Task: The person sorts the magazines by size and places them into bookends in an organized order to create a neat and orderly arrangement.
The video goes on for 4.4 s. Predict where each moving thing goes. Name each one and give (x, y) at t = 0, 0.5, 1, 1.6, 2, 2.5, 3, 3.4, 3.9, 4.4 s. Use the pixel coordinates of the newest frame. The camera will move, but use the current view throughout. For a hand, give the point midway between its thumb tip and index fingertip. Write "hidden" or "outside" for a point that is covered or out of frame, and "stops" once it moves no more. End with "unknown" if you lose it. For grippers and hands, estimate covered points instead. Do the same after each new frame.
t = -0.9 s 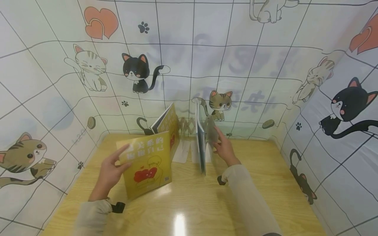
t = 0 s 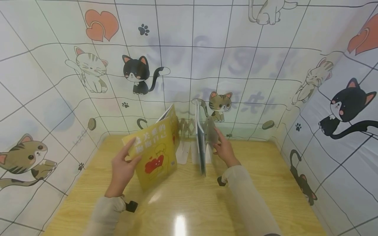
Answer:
yellow magazine with red apple cover: (154, 155) (159, 151) (165, 148) (168, 146) (170, 144) (171, 143) (172, 141) (173, 140) (173, 138) (173, 137)
left hand: (140, 148) (147, 147) (153, 149) (158, 145) (161, 143) (164, 142) stops

